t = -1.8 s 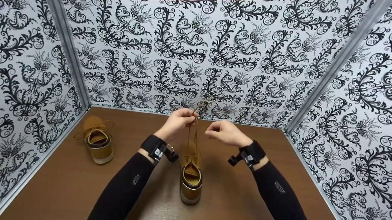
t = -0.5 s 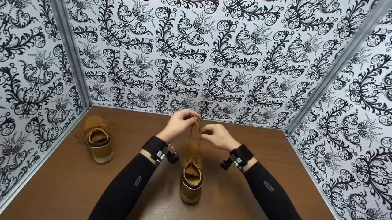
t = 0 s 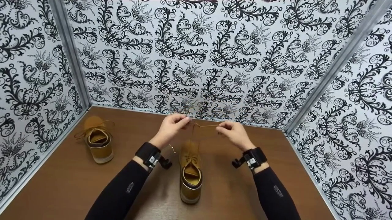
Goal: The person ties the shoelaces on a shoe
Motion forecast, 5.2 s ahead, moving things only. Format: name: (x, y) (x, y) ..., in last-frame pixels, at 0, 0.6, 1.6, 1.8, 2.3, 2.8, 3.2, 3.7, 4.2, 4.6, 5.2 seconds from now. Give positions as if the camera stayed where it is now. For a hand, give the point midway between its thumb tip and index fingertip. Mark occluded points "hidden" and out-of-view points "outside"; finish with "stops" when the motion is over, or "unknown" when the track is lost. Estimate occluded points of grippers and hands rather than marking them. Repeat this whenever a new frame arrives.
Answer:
tan shoelace: (195, 130) (194, 141) (190, 159) stops
left hand: (191, 121) (175, 133) (160, 142) (159, 143) (153, 144) (152, 145) (153, 146) (156, 148) (163, 154) (180, 165) (181, 155)
right hand: (217, 131) (237, 133) (239, 144) (239, 147) (241, 152) (245, 153) (246, 152) (242, 148) (227, 150) (202, 163) (202, 161)

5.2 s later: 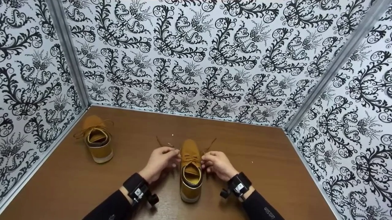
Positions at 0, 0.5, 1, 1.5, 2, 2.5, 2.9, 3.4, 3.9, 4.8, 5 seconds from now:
left hand: (181, 154) (179, 148) (178, 151) (178, 149) (184, 140) (181, 150) (181, 155) stops
right hand: (202, 160) (210, 149) (209, 153) (208, 154) (206, 155) (207, 156) (208, 152) (215, 146) (217, 145) (218, 138) (205, 127)

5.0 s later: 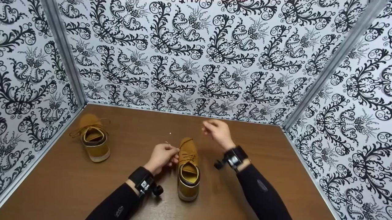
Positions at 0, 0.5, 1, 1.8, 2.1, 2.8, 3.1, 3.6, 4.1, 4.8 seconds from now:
tan shoelace: (189, 155) (186, 154) (185, 156) stops
left hand: (180, 153) (180, 153) (180, 151) (178, 146) (178, 145) (179, 147) (179, 148) (179, 151) (177, 153) (173, 158)
right hand: (203, 125) (188, 132) (189, 150) (182, 162) (181, 163) (186, 160) (189, 159) (188, 157) stops

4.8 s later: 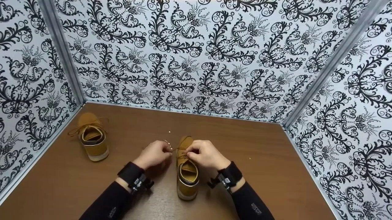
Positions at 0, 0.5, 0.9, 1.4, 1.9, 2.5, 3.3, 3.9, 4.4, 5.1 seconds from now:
left hand: (172, 156) (168, 162) (165, 165) (172, 169) (178, 171) (182, 171) (188, 171) (177, 165) (181, 168) (182, 163)

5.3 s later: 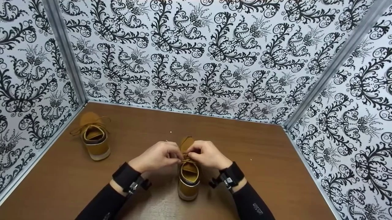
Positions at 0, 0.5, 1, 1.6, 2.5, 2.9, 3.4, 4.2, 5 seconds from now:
left hand: (183, 164) (180, 169) (182, 167) (184, 164) (184, 165) (183, 165) (189, 158) (186, 163) (187, 163)
right hand: (188, 155) (189, 156) (188, 155) (188, 155) (190, 154) (195, 160) (195, 162) (200, 164) (202, 164)

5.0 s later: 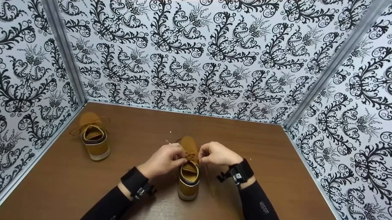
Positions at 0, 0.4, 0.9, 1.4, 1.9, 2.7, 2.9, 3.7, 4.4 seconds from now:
right hand: (201, 163) (200, 162) (200, 160) (199, 159) (195, 159) (192, 154) (194, 151) (192, 157) (191, 159)

